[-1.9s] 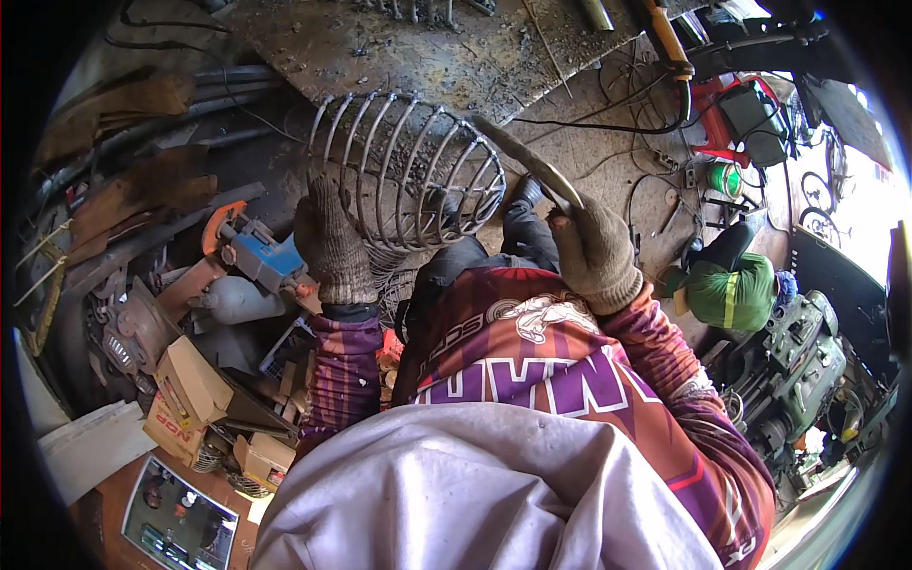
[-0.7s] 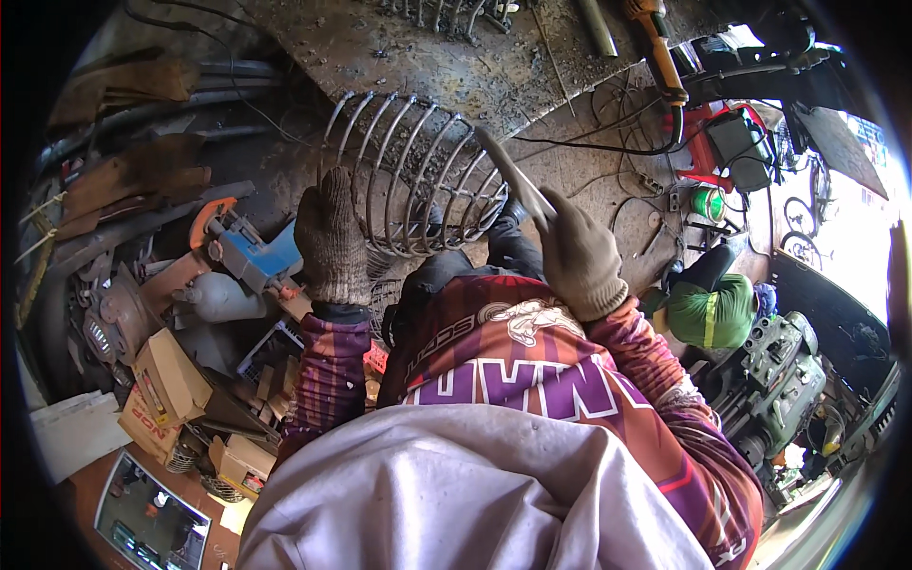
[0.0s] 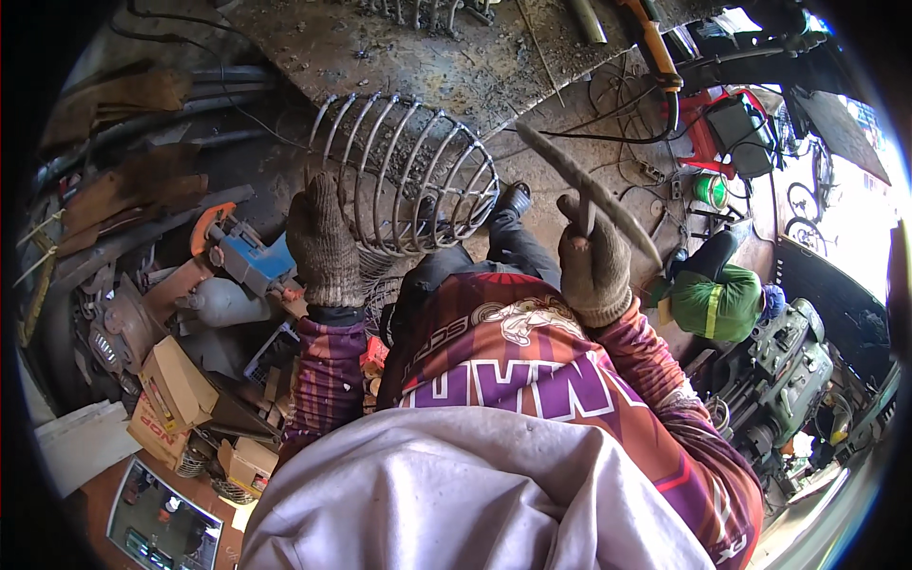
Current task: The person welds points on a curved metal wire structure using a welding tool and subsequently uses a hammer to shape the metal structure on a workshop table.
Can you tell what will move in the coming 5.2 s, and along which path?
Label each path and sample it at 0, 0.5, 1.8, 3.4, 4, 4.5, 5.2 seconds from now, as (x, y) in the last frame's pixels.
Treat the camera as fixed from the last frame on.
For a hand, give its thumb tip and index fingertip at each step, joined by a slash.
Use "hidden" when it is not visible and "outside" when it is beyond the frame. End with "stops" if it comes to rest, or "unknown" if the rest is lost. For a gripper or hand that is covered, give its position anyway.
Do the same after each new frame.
curved metal wire cage: (403, 172) (401, 176) (399, 175) (385, 173) stops
pointed steel chipping hammer: (586, 194) (521, 195) (548, 192) (520, 157) (543, 181) (501, 177) (529, 177)
left hand: (321, 182)/(325, 181) (319, 182)/(319, 183) (319, 180)/(323, 183) (301, 206)/(305, 190) stops
right hand: (570, 233)/(564, 199) (545, 237)/(548, 201) (549, 233)/(548, 202) (539, 222)/(535, 186) (546, 226)/(541, 192) (542, 230)/(538, 197) (545, 228)/(547, 193)

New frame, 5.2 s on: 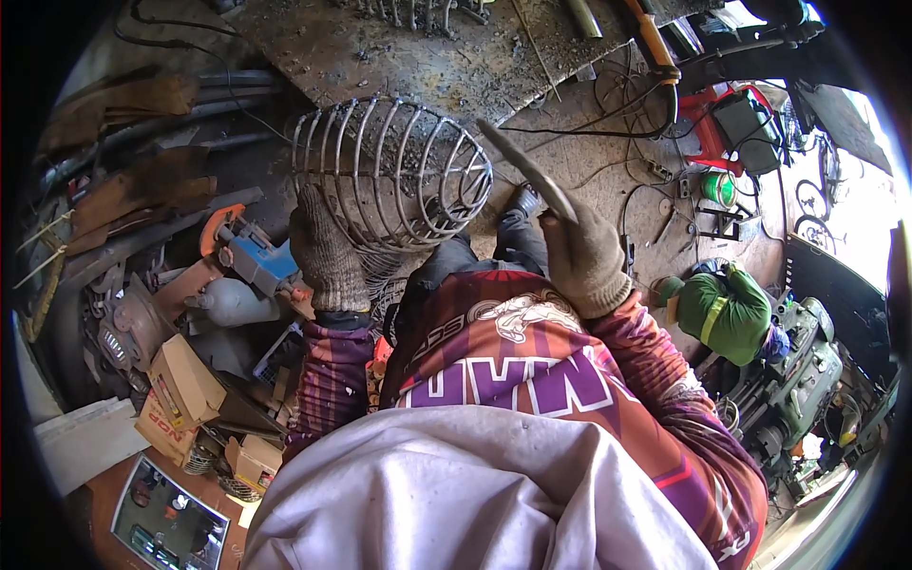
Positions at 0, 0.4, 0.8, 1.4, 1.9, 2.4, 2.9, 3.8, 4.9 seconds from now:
curved metal wire cage: (390, 172) (391, 171) (381, 188) (377, 184) (379, 175) (384, 179) (383, 179) (384, 179) (354, 172)
pointed steel chipping hammer: (530, 172) (553, 171) (622, 141) (601, 143) (535, 162) (551, 178) (511, 170) (519, 169) (603, 136)
left hand: (309, 206)/(314, 191) (303, 204)/(312, 189) (290, 204)/(315, 177) (299, 210)/(308, 174) (286, 207)/(315, 189) (359, 229)/(310, 199) (312, 212)/(314, 198) (313, 209)/(315, 195) (254, 222)/(283, 175)
right hand: (547, 223)/(548, 188) (551, 217)/(552, 190) (598, 203)/(586, 180) (586, 209)/(573, 184) (552, 220)/(545, 191) (552, 218)/(545, 187) (543, 219)/(539, 187) (542, 225)/(536, 192) (590, 199)/(576, 178)

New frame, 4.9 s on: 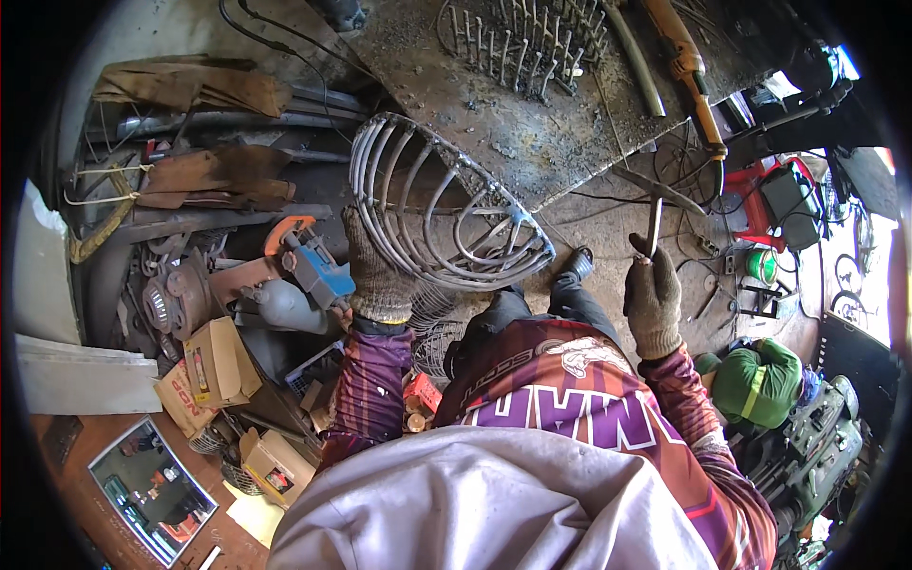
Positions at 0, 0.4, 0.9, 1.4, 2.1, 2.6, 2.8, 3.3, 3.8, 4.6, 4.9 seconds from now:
curved metal wire cage: (442, 207) (438, 206) (435, 212) (407, 223) (428, 196) (418, 208) (446, 209) (440, 221) (453, 213) (453, 188) (453, 196)
pointed steel chipping hammer: (657, 204) (646, 206) (656, 66) (616, 22) (628, 59) stops
welding electrode holder with rod: (815, 103) (815, 103) (815, 103) (815, 103) (815, 103) (816, 88) (810, 87) (821, 90) (853, 191) (755, 313) (702, 315)
left hand: (343, 230)/(378, 195) (341, 221)/(376, 188) (344, 220)/(378, 190) (336, 230)/(363, 200) (359, 202)/(384, 183) (360, 210)/(375, 192) (379, 213)/(397, 195) (376, 233)/(387, 213) (375, 230)/(386, 203) (384, 193)/(390, 179) (378, 198)/(393, 185)
right hand: (642, 258)/(631, 240) (633, 262)/(625, 245) (667, 131)/(667, 116) (634, 84)/(637, 71) (790, 117)/(794, 120) (798, 103)/(796, 113) (804, 115)/(791, 112) (822, 105)/(801, 82) (851, 192)/(841, 180) (725, 324)/(732, 300) (667, 335)/(681, 304)

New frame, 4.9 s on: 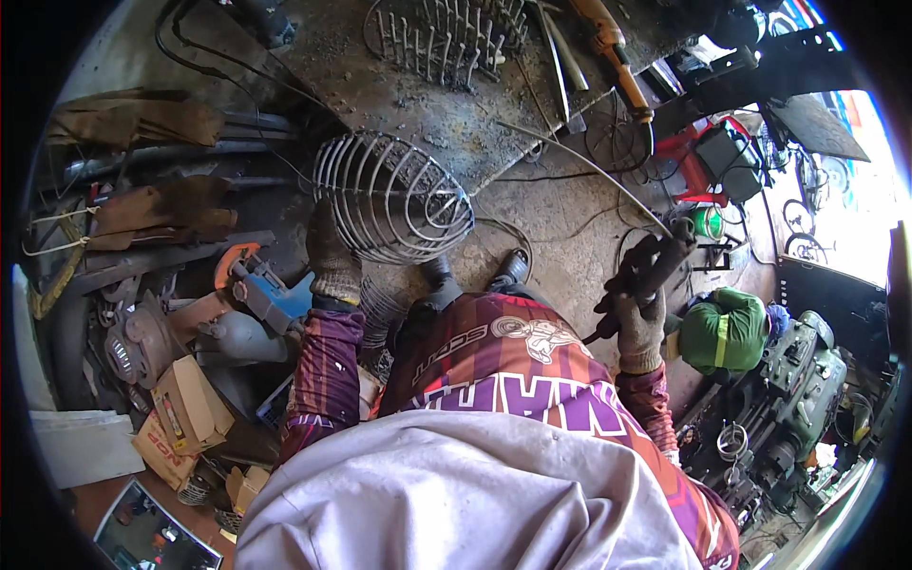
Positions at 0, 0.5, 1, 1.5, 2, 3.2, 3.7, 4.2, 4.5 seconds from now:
welding electrode holder with rod: (653, 266) (629, 266) (629, 257) stops
left hand: (319, 209)/(331, 195) (314, 225)/(321, 210) (318, 226)/(323, 212) (331, 221)/(325, 208) (316, 226)/(324, 215) (306, 234)/(322, 217) stops
right hand: (622, 293)/(631, 262) (599, 296)/(603, 270) (600, 293)/(604, 267) stops

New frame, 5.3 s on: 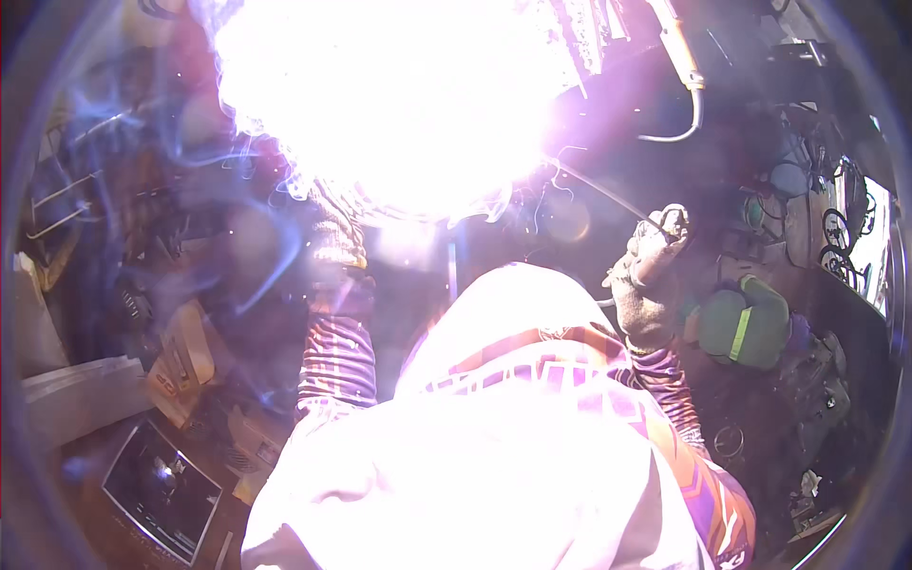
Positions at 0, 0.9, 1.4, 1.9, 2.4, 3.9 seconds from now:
welding electrode holder with rod: (656, 242) (655, 245) (653, 242) (653, 232) (649, 213) (655, 249)
left hand: (304, 183)/(321, 162) (312, 170)/(322, 151) (305, 174)/(321, 157) (309, 175)/(318, 158) (306, 171)/(319, 156) (314, 165)/(322, 148)

